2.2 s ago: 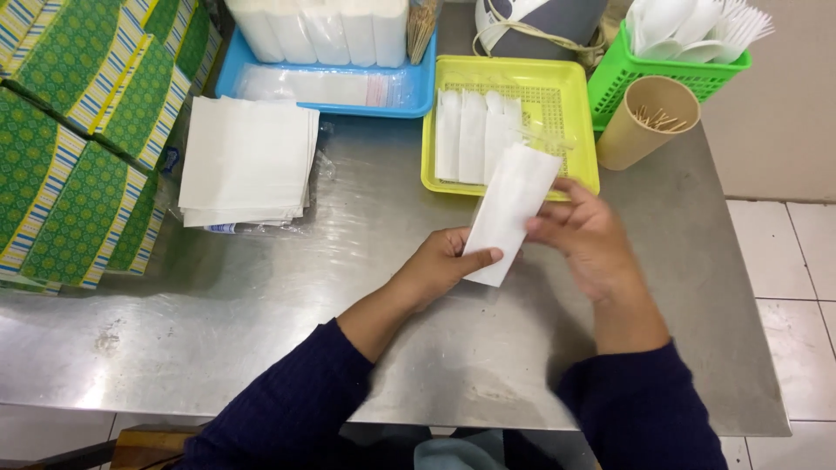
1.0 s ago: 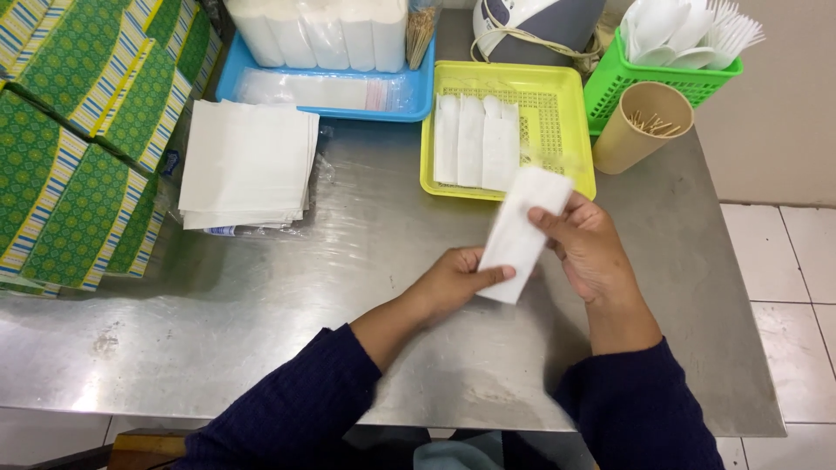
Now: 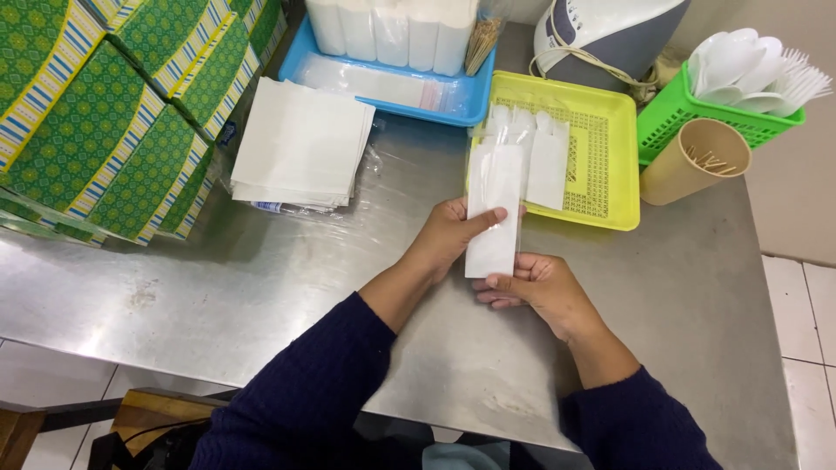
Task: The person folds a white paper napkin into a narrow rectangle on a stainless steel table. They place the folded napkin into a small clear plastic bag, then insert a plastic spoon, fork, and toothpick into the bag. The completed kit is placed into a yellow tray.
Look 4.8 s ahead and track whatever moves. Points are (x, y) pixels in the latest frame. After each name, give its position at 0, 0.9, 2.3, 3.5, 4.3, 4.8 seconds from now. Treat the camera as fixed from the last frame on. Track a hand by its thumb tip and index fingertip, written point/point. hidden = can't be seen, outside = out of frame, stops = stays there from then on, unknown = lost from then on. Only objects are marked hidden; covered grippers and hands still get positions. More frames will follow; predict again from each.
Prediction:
clear plastic bag with folded white napkin: (496, 209) (517, 247) (520, 251) (534, 271) (530, 263) (529, 261)
white plastic spoon: hidden hidden (757, 74) (636, 151) (540, 220) (531, 243)
left hand: (514, 210)/(508, 209) (529, 237)/(541, 235) (530, 245)/(542, 241) (539, 269)/(549, 265) (550, 255)/(551, 256) (548, 256)/(548, 258)
right hand: (483, 280)/(484, 272) (732, 107)/(750, 84) (752, 85)/(778, 63) (695, 97)/(694, 84) (590, 163)/(591, 158) (629, 150)/(568, 177)

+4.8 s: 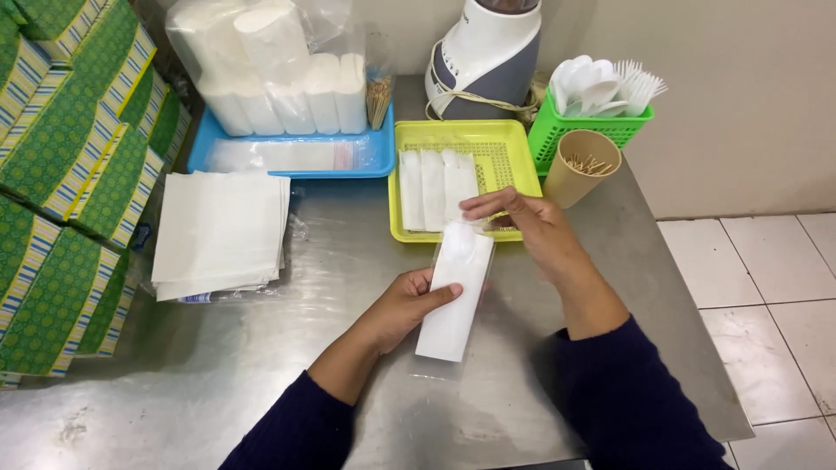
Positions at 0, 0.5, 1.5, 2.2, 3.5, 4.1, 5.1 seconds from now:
clear plastic bag with folded white napkin: (455, 294) (453, 291) (449, 290) (460, 303) (441, 273) (439, 275) (452, 288)
white plastic fork: hidden hidden (636, 177) (539, 173) (455, 246) (450, 265) (465, 274)
left hand: (468, 286)/(471, 286) (460, 285)/(475, 276) (455, 285)/(471, 274) (466, 303)/(480, 297) (447, 267)/(453, 263) (452, 266)/(458, 263) (457, 288)/(474, 279)
right hand: (506, 180)/(468, 211) (638, 87)/(638, 77) (669, 100)/(685, 93) (572, 112)/(595, 90) (471, 163)/(462, 178) (602, 152)/(606, 151) (518, 175)/(502, 187)

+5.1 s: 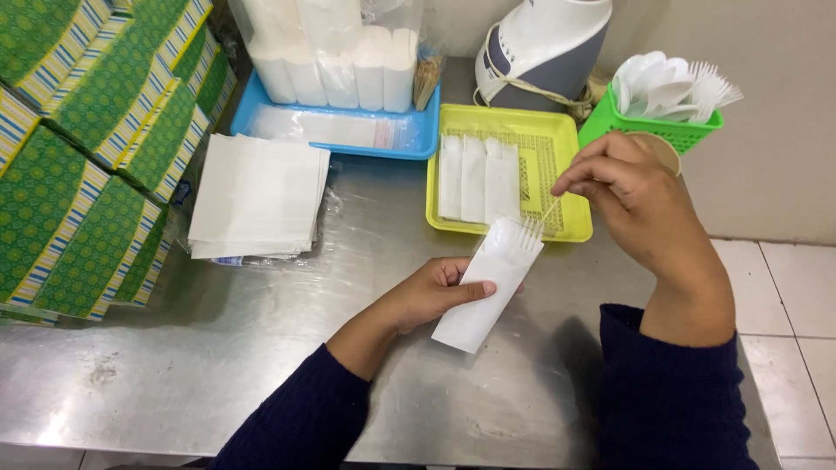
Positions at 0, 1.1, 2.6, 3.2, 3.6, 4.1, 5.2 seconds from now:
clear plastic bag with folded white napkin: (487, 289) (483, 290) (488, 294) (485, 294) (479, 286) (471, 270) (513, 255)
white plastic fork: (503, 275) (503, 271) (501, 289) (500, 284) (494, 274) (483, 261) (523, 245)
wooden toothpick: (546, 213) (540, 221) (518, 237) hidden hidden hidden hidden
left hand: (494, 289)/(511, 281) (492, 286)/(508, 276) (498, 301)/(514, 286) (498, 300)/(514, 286) (492, 290)/(507, 272) (482, 267)/(495, 253) (510, 305)/(516, 292)
right hand: (576, 179)/(557, 189) (571, 192)/(548, 201) (536, 220)/(522, 232) (540, 208)/(505, 198) (561, 213)/(508, 199) (552, 225)/(535, 148) (500, 248)/(512, 208)

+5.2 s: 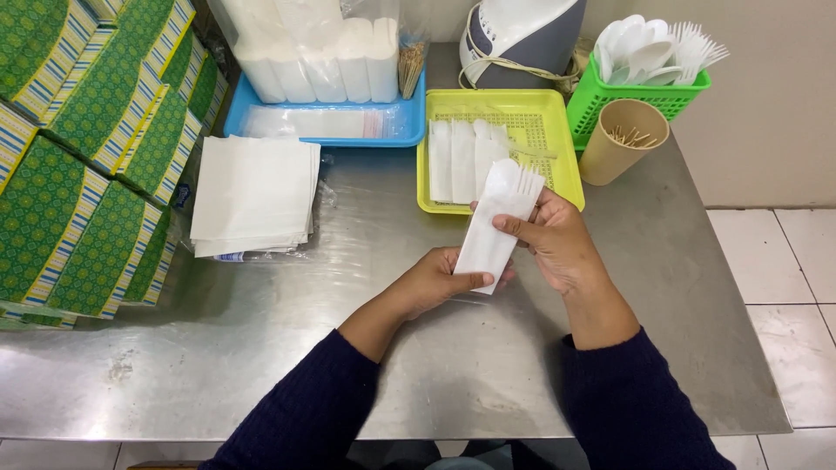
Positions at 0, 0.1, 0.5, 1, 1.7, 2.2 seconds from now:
clear plastic bag with folded white napkin: (499, 228) (499, 228) (544, 165) (519, 147) (515, 159) (511, 160)
left hand: (500, 279)/(507, 267) (501, 281)/(508, 266) (489, 269)/(495, 242) (490, 272)/(501, 253) (494, 275)/(504, 259) (490, 275)/(503, 263)
right hand: (486, 223)/(497, 183) (487, 222)/(498, 185) (534, 167)/(549, 138) (516, 144)/(532, 122) (520, 155)/(523, 133) (506, 193)/(501, 175)

